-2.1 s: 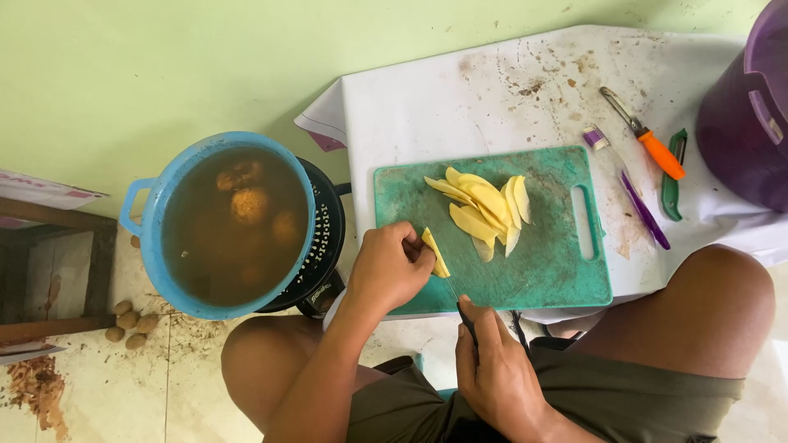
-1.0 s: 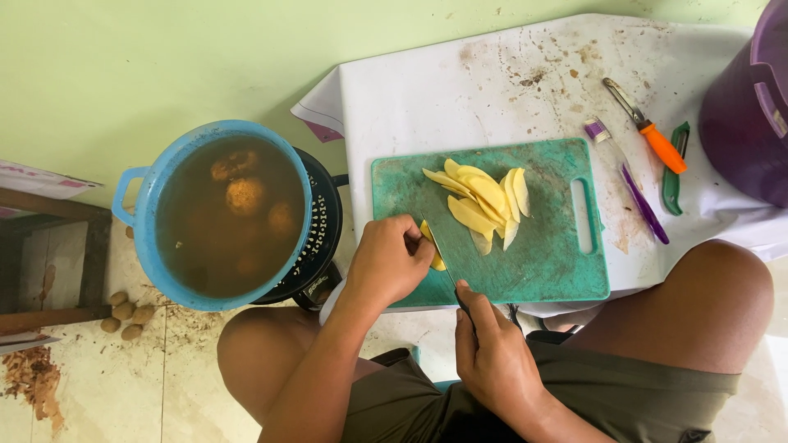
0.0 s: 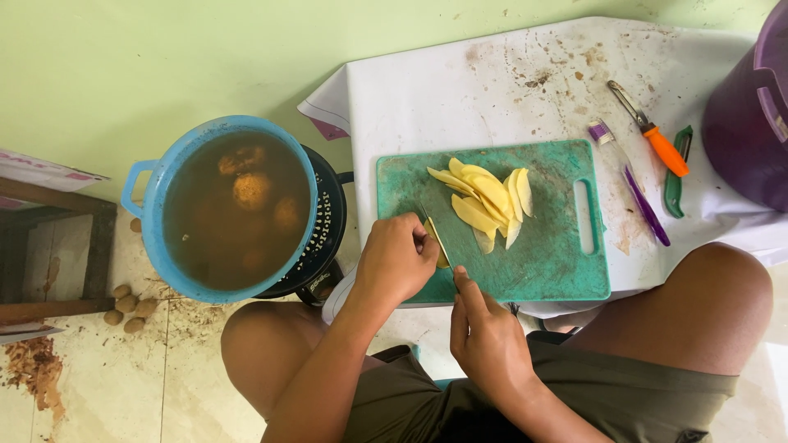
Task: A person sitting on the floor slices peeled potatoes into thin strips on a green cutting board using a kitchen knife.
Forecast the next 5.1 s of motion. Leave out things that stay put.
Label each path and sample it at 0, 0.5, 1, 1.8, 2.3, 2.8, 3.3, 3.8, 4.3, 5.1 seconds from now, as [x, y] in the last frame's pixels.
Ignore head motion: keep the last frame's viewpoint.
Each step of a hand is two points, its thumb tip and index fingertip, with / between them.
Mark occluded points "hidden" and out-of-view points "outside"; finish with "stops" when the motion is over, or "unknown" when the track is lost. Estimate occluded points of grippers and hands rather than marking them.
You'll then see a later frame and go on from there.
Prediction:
black-handled kitchen knife: [453, 276] [462, 284] [487, 306] [515, 266] [514, 269] [506, 271] [460, 281] stops
thin potato slice: hidden [445, 246] [467, 264] [484, 219] [497, 217] [489, 222] stops
left hand: [427, 244]/[420, 251] [427, 246]/[421, 254] [428, 243]/[424, 250] [475, 270]/[475, 232] [484, 285]/[482, 226] [428, 239]/[419, 243] [431, 251]/[424, 258] stops
right hand: [463, 304]/[462, 272] [469, 317]/[470, 285] [498, 338]/[496, 304] [521, 289]/[511, 264] [521, 293]/[510, 268] [512, 312]/[520, 272] [473, 328]/[464, 280] stops

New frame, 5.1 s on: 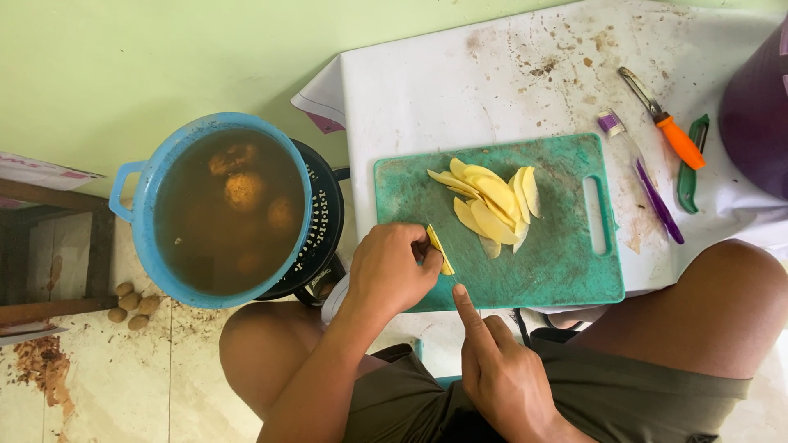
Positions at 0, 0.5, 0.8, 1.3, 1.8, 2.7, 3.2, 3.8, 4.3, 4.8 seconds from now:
black-handled kitchen knife: [458, 288] [457, 288] [458, 286] [451, 278] [480, 296] [455, 288] [450, 281] [476, 291] [455, 288] [452, 289]
thin potato slice: hidden hidden hidden [437, 250] [462, 264] [440, 256] [441, 252] [458, 245] stops
right hand: [475, 340]/[463, 290] [478, 339]/[464, 288] [477, 338]/[465, 286] [470, 327]/[457, 278] [497, 343]/[484, 297] [472, 341]/[459, 287] [470, 330]/[454, 277] [493, 342]/[482, 292] [472, 342]/[461, 290] [471, 342]/[456, 287]

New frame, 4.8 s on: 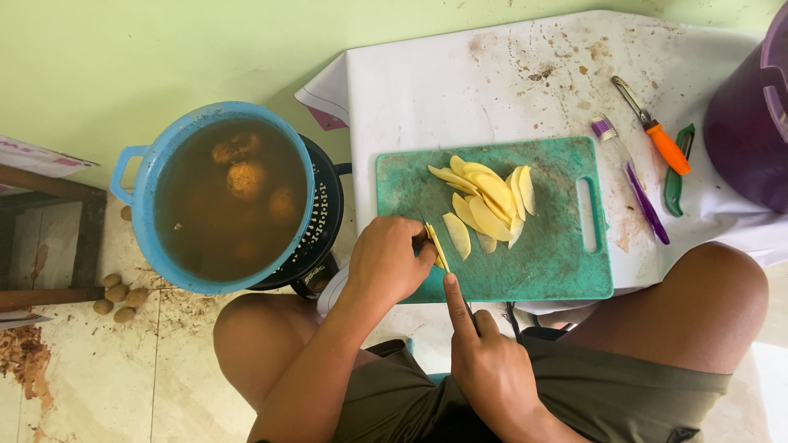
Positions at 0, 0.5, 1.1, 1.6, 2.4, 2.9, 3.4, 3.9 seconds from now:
black-handled kitchen knife: [451, 281] [447, 271] [457, 277] [469, 300] [514, 276] [520, 275] [528, 272] [493, 285]
thin potato slice: [440, 247] [435, 242] [432, 226] [434, 236] [447, 201] stops
left hand: [425, 251]/[419, 253] [427, 248]/[417, 257] [425, 245]/[420, 253] [426, 246]/[420, 251] [433, 247]/[432, 210] [430, 242]/[459, 202] [432, 236]/[446, 203] [420, 248]/[433, 236]
right hand: [467, 333]/[455, 278] [464, 323]/[450, 269] [476, 322]/[464, 275] [493, 350]/[477, 303] [527, 316]/[523, 269] [539, 307]/[528, 263] [542, 314]/[537, 271] [509, 325]/[501, 284]

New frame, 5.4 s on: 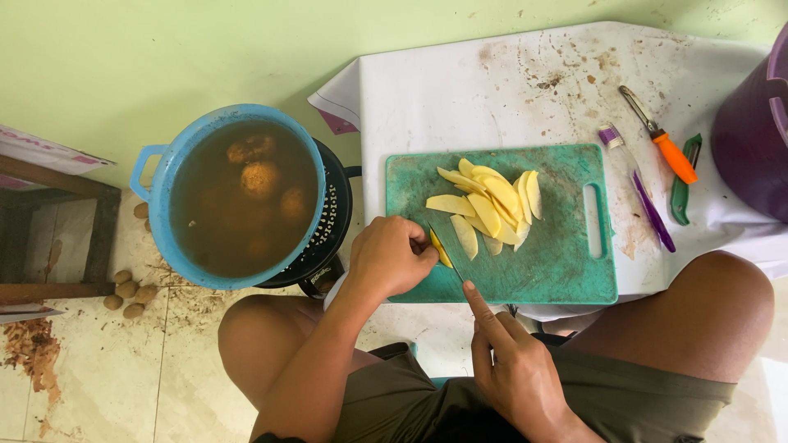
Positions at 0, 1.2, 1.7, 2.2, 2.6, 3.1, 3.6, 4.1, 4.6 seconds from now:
black-handled kitchen knife: [465, 284] [457, 278] [471, 297] [522, 289] [564, 288] [485, 286] [475, 274] [466, 278] [461, 276]
thin potato slice: hidden hidden [442, 242] [487, 211] stops
left hand: [426, 254]/[419, 259] [426, 252]/[420, 258] [427, 250]/[420, 257] [430, 246]/[425, 226] [428, 242]/[439, 239] [438, 247]/[430, 260] stops
right hand: [483, 334]/[472, 283] [474, 327]/[465, 275] [489, 348]/[479, 297] [540, 342]/[530, 291] [579, 332]/[575, 277] [498, 331]/[493, 283] [489, 326]/[479, 278] [480, 330]/[469, 278] [476, 329]/[465, 278]

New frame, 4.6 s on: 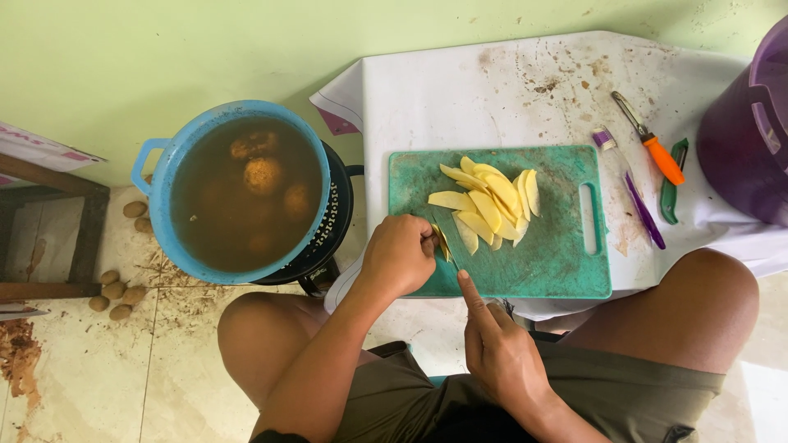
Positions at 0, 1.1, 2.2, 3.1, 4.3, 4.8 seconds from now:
black-handled kitchen knife: [461, 273] [476, 294] [539, 267] [461, 281] [454, 291] [450, 285]
peeled potato chunk: [440, 242] [441, 241] hidden [436, 246] [430, 253] [430, 257]
left hand: [421, 247]/[427, 256] [433, 248]/[430, 254] [531, 268]/[506, 220] [424, 254]/[433, 244] [411, 258]/[426, 249] [413, 256]/[426, 246]
right hand: [475, 325]/[465, 275] [493, 347]/[483, 295] [555, 294]/[540, 262] [471, 326]/[471, 283] [468, 335]/[458, 291] [465, 326]/[457, 284]

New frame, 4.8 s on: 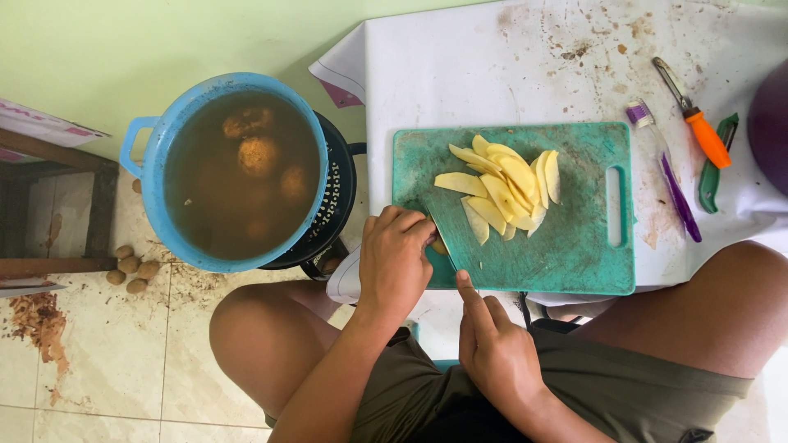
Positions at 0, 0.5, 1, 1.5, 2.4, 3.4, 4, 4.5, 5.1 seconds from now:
black-handled kitchen knife: [458, 273] [465, 272] [470, 276] [467, 269] [460, 275] [492, 284] [463, 276] [457, 274] [465, 286]
right hand: [473, 317]/[465, 273] [481, 316]/[473, 272] [484, 321]/[474, 277] [486, 310]/[474, 266] [471, 317]/[467, 273] [506, 331]/[501, 286] [478, 323]/[471, 275] [469, 321]/[467, 275] [481, 333]/[475, 289]

